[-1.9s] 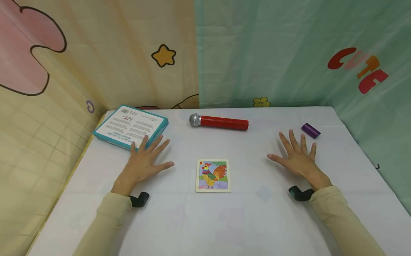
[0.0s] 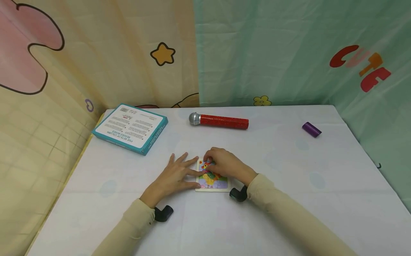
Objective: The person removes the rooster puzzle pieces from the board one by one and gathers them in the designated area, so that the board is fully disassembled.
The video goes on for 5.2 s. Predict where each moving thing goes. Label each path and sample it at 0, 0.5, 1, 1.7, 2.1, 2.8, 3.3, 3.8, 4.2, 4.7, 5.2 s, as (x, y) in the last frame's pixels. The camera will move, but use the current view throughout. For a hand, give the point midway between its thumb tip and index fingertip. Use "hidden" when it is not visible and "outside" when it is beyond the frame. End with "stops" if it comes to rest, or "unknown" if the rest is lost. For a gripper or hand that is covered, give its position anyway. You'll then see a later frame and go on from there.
puzzle piece with sun and rooster face: (202, 165) (203, 165) (202, 165) (203, 165) (203, 165) (204, 165) (220, 163) (243, 164) (245, 165) stops
right hand: (204, 166) (203, 166) (202, 166) (203, 166) (203, 166) (203, 162) (218, 159) (242, 159) stops

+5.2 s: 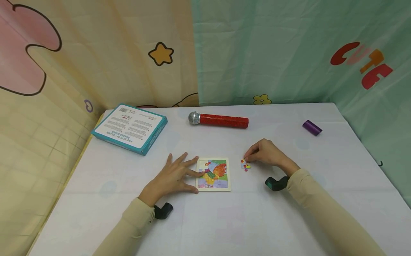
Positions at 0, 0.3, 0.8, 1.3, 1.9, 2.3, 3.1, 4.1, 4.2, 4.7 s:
puzzle piece with blue sky and red comb: (213, 164) (213, 164) (212, 164) (211, 164) (211, 163) (211, 164) (242, 162) (258, 165) stops
right hand: (244, 159) (234, 157) (209, 165) (207, 166) (207, 165) (210, 161) (241, 157) (258, 161) stops

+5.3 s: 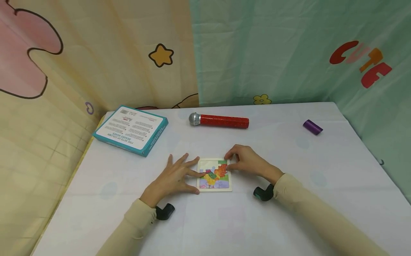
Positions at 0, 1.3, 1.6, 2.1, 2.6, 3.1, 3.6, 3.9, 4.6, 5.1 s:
puzzle piece with green corner and orange tail tip: (223, 165) (222, 166) (222, 166) (223, 162) (224, 165) (249, 164) (272, 166) stops
right hand: (225, 165) (217, 164) (213, 164) (218, 164) (220, 162) (246, 160) (268, 161) stops

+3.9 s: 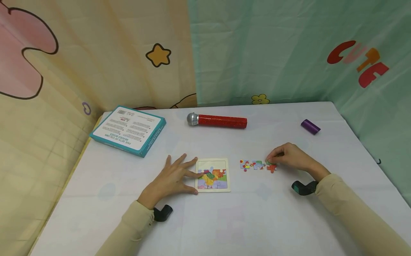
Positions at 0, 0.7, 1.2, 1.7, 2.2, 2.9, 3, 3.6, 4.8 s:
right hand: (268, 161) (268, 160) (268, 160) (268, 160) (250, 159) (204, 175) stops

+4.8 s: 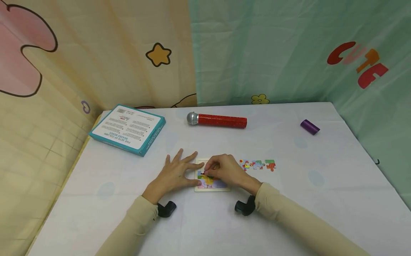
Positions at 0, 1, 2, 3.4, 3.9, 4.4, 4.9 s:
puzzle piece with purple and yellow rooster chest: (204, 175) (257, 164) (254, 175) (247, 179) stops
right hand: (204, 174) (260, 161) (256, 172) (249, 177) (229, 172) (213, 175) (213, 175)

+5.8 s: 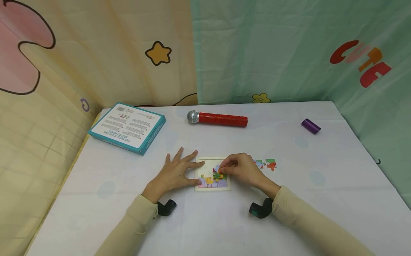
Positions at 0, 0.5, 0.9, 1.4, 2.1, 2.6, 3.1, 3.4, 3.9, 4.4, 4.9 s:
puzzle piece with green rooster wing: (218, 174) (245, 176) (261, 178) (261, 179) (261, 179) hidden hidden hidden hidden hidden (261, 180)
puzzle piece with orange tail base and grass: (221, 173) (221, 173) (221, 173) (221, 173) (221, 173) (221, 173) (221, 173) (221, 173) (221, 174) (223, 172) (246, 172)
right hand: (219, 171) (246, 173) (263, 174) (263, 175) (261, 173) (232, 172) (223, 175) (223, 174) (225, 172) (227, 170) (249, 170)

